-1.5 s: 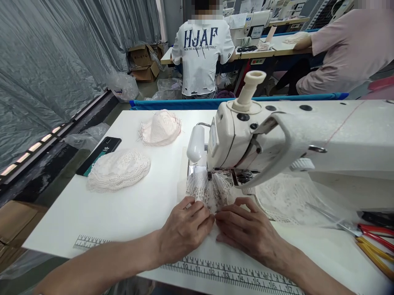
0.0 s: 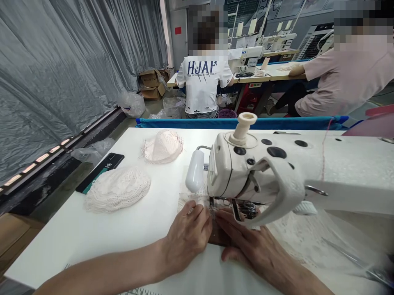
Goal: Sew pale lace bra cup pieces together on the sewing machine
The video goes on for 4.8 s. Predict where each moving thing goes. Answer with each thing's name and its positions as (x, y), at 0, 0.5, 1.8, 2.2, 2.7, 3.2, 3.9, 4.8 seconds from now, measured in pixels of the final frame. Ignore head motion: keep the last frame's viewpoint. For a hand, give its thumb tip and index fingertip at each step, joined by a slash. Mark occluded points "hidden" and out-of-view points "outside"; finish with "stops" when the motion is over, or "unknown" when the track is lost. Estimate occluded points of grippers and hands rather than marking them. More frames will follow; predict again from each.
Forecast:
pale lace bra cup with mesh lining: (203, 205) (203, 201) (181, 267) outside outside outside outside outside
left hand: (206, 220)/(209, 223) (203, 220)/(208, 223) (196, 235)/(191, 223) outside/(182, 274) outside outside outside outside
right hand: (224, 251)/(217, 219) (224, 248)/(217, 219) (199, 236)/(205, 216) outside outside outside outside unknown

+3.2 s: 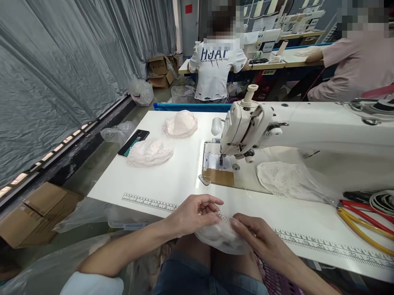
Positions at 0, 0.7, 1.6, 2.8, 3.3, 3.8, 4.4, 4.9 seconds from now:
pale lace bra cup with mesh lining: (220, 233) (231, 243) (232, 258) (241, 270) (235, 262) (227, 231) (210, 183) (215, 182)
left hand: (225, 221)/(225, 204) (231, 237)/(214, 236) (220, 233)/(217, 238) (239, 264)/(236, 263) (247, 252)/(243, 251) (228, 207)/(222, 205) (217, 162)/(219, 163) (219, 167)/(223, 171)
right hand: (230, 219)/(244, 238) (236, 229)/(241, 244) (268, 291)/(261, 286) (258, 280)/(260, 289) (257, 243)/(246, 239) (257, 231)/(244, 230) (232, 180)/(224, 185) (233, 178)/(224, 183)

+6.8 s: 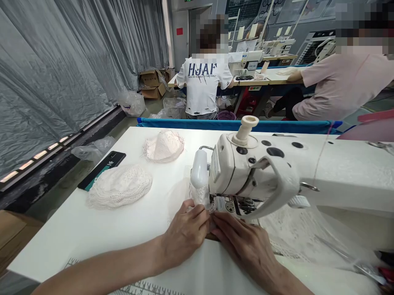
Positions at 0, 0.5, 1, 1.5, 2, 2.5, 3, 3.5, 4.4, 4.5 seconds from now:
pale lace bra cup with mesh lining: (197, 199) (197, 196) (187, 239) (186, 287) outside outside outside outside outside outside
left hand: (207, 220)/(210, 224) (203, 212)/(212, 208) (208, 264)/(216, 261) (206, 250)/(199, 243) outside outside outside outside outside outside
right hand: (218, 227)/(214, 222) (222, 226)/(217, 217) (215, 231)/(215, 214) (206, 254)/(210, 240) outside outside outside outside outside outside

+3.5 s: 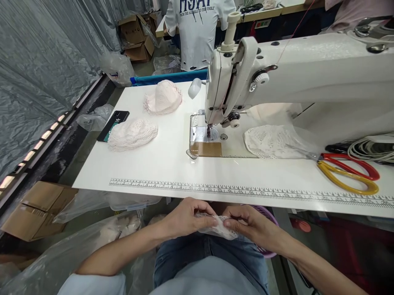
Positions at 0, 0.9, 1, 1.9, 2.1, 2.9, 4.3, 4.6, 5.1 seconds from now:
pale lace bra cup with mesh lining: (218, 227) (213, 219) (212, 215) (194, 157) (194, 156) (199, 147) (200, 137) (199, 135) (197, 142)
left hand: (220, 222)/(218, 224) (216, 224)/(213, 214) (214, 221)/(211, 212) (207, 140)/(208, 143) (210, 140)/(208, 142) (206, 137)/(204, 139) (204, 138)/(206, 143) unknown
right hand: (222, 224)/(229, 232) (216, 216)/(222, 222) (214, 211)/(221, 219) (225, 145)/(212, 141) (222, 148)/(211, 147) (223, 146)/(210, 147) (219, 146)/(213, 146) (219, 147)/(212, 147) (218, 147)/(210, 143)

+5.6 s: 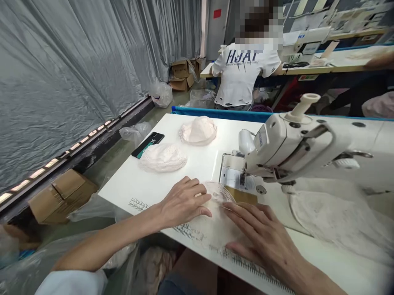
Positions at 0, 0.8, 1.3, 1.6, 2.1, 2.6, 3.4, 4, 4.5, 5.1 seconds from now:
pale lace bra cup with mesh lining: (212, 213) outside outside outside outside (207, 204) (216, 185) (214, 183) stops
left hand: (214, 217)/(207, 205) outside outside outside outside (225, 191)/(222, 190) (240, 194)/(243, 191) (231, 188)/(240, 191) (236, 190)/(242, 191) (234, 189)/(241, 191)
right hand: (229, 240)/(226, 215) outside outside outside outside (240, 211)/(245, 220) (261, 205)/(244, 202) (266, 207)/(249, 207) stops

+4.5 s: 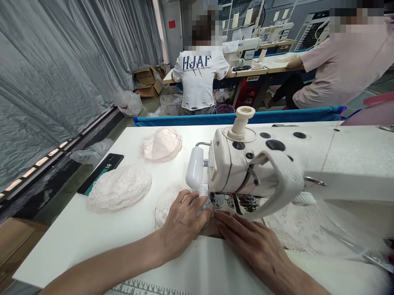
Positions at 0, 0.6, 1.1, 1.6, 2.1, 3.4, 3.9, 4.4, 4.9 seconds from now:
pale lace bra cup with mesh lining: (179, 208) (179, 207) (184, 200) (183, 194) (183, 193) (212, 257) outside (200, 289) (202, 290)
stack of flat lace and mesh pieces: (300, 226) (300, 226) (300, 226) (300, 226) (300, 226) (298, 231) hidden (292, 257) (290, 258)
left hand: (204, 210)/(211, 210) (202, 209)/(210, 210) (208, 203)/(207, 203) (206, 207)/(215, 208) (209, 210)/(216, 213) outside outside/(236, 285) (204, 257)/(201, 241) (196, 244)/(189, 249)
right hand: (234, 231)/(219, 229) (233, 231)/(218, 229) (235, 225)/(216, 222) (236, 227)/(216, 220) (234, 231)/(217, 224) (296, 236)/(284, 236) unknown

